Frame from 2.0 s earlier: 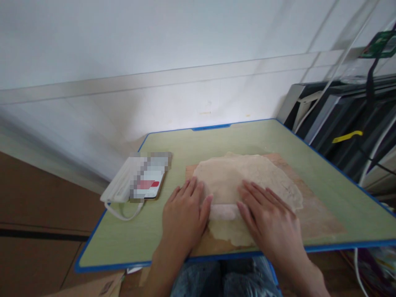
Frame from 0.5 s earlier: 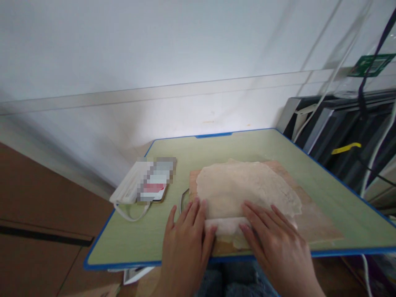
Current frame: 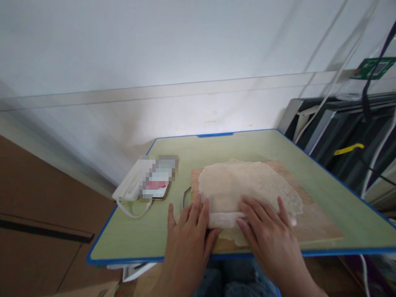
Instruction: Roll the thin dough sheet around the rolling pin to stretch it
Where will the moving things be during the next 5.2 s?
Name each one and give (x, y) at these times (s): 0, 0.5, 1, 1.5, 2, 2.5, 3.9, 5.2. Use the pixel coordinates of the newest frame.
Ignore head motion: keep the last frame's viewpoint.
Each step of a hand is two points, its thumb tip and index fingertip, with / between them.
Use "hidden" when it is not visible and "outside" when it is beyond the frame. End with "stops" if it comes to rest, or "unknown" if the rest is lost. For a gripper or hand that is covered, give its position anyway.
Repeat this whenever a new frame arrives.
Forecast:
floured wooden rolling pin: (230, 220) (231, 223) (233, 222) (233, 223) (233, 223) (232, 223) (237, 221) (237, 226)
left hand: (213, 224)/(210, 201) (213, 232)/(211, 213) (213, 234)/(210, 217) (212, 232)/(210, 215) (212, 231)/(211, 214) (209, 234)/(210, 213) (217, 222)/(211, 200) (211, 222)/(210, 202)
right hand: (242, 219)/(238, 210) (246, 225)/(246, 207) (251, 228)/(250, 213) (251, 228)/(251, 212) (251, 228)/(251, 211) (251, 227)/(251, 211) (257, 232)/(255, 204) (257, 238)/(255, 212)

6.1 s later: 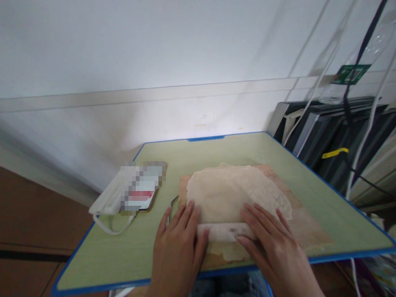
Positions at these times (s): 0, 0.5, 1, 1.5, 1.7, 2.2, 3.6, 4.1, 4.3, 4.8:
left hand: (201, 227)/(201, 209) (201, 241)/(201, 216) (201, 232)/(203, 212) (200, 224)/(201, 208) (201, 239)/(201, 215) (200, 232)/(200, 210) (200, 232)/(202, 211) (202, 235)/(204, 214) (203, 238)/(204, 216) (203, 239)/(204, 217)
right hand: (239, 237)/(239, 214) (246, 246)/(244, 219) (243, 241)/(241, 216) (242, 230)/(239, 212) (246, 246)/(243, 222) (244, 243)/(240, 219) (241, 237)/(238, 217) (241, 235)/(239, 217) stops

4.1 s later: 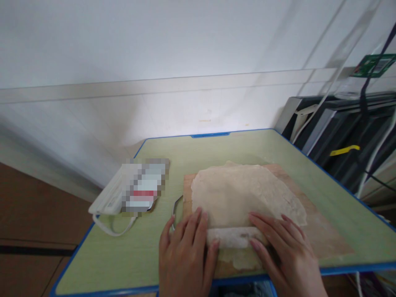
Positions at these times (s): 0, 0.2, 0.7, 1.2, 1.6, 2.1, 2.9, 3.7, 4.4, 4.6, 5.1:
floured wooden rolling pin: (234, 238) (234, 237) (232, 237) (232, 236) (232, 236) (230, 234) (232, 233) (234, 223) (235, 242) (236, 239) (237, 243)
left hand: (209, 239)/(210, 216) (210, 242)/(210, 218) (210, 243)/(210, 219) (209, 242)/(209, 219) (207, 242)/(210, 220) (204, 240)/(207, 218) (208, 230)/(202, 204) (210, 209)/(205, 194) (208, 236)/(206, 208) (209, 232)/(208, 206) (205, 250)/(209, 224)
right hand: (251, 241)/(248, 220) (252, 240)/(249, 221) (253, 239)/(249, 220) (253, 239)/(249, 221) (253, 239)/(248, 220) (251, 237)/(247, 220) (256, 243)/(252, 215) (254, 232)/(251, 205) (260, 258)/(255, 221) (260, 255)/(256, 219) (266, 253)/(257, 230)

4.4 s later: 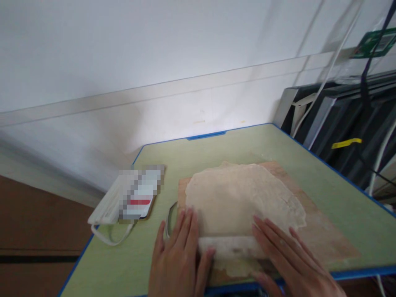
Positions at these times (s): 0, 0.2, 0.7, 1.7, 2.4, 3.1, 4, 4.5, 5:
floured wooden rolling pin: (229, 247) (230, 245) (232, 249) (250, 215) (254, 220) (256, 225) (261, 236) (254, 230) (258, 238)
left hand: (203, 242)/(201, 213) (203, 238)/(202, 211) (199, 256)/(203, 230) (237, 242)/(233, 210) (236, 240)/(229, 208) (238, 241)/(230, 208) (239, 260)/(235, 218) (180, 200)/(186, 194) (201, 185)/(194, 191)
right hand: (254, 264)/(248, 226) (254, 261)/(249, 223) (261, 260)/(252, 235) (251, 179)/(243, 166) (269, 186)/(257, 172) (280, 193)/(268, 178) (292, 225)/(280, 208) (302, 238)/(300, 221) (308, 245)/(303, 229)

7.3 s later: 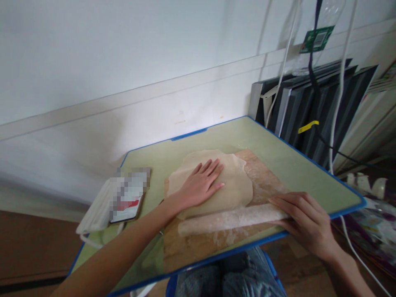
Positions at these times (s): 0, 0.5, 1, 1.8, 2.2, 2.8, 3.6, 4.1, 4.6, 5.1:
floured wooden rolling pin: (235, 219) (233, 215) (207, 176) (213, 175) (215, 182) (214, 180) (216, 189) (214, 186) (216, 186) (222, 190)
left hand: (224, 185)/(224, 167) (202, 191)/(213, 182) (200, 191)/(198, 171) (201, 174)/(200, 166) (203, 183)/(204, 171) (203, 181)/(202, 169) (210, 194)/(208, 176) (213, 196)/(208, 173) (217, 207)/(210, 176) (216, 218)/(217, 183)
right hand: (272, 216)/(268, 202) (265, 207)/(260, 193) (219, 170)/(217, 163) (219, 170)/(212, 159) (226, 180)/(216, 163) (222, 175)/(217, 162) (226, 185)/(218, 169) (220, 175)/(215, 165) (215, 170)/(213, 159) (217, 167)/(213, 158)

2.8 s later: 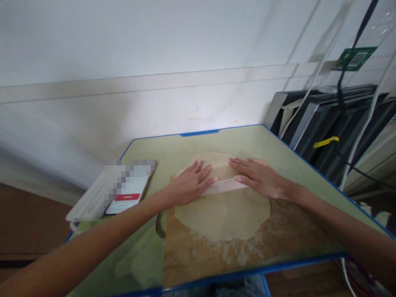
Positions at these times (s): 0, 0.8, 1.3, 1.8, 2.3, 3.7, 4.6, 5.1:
floured wooden rolling pin: (224, 186) (227, 195) (224, 192) (226, 192) (231, 198) (235, 198) (231, 198) (231, 199)
left hand: (213, 184)/(212, 171) (222, 200)/(218, 180) (225, 203)/(218, 177) (228, 216)/(221, 180) (225, 228)/(229, 189) (229, 230)/(235, 195) (232, 229)/(232, 192) (230, 230)/(232, 192)
right hand: (235, 182)/(229, 166) (239, 193)/(230, 174) (234, 182)/(226, 169) (227, 174)/(224, 162) stops

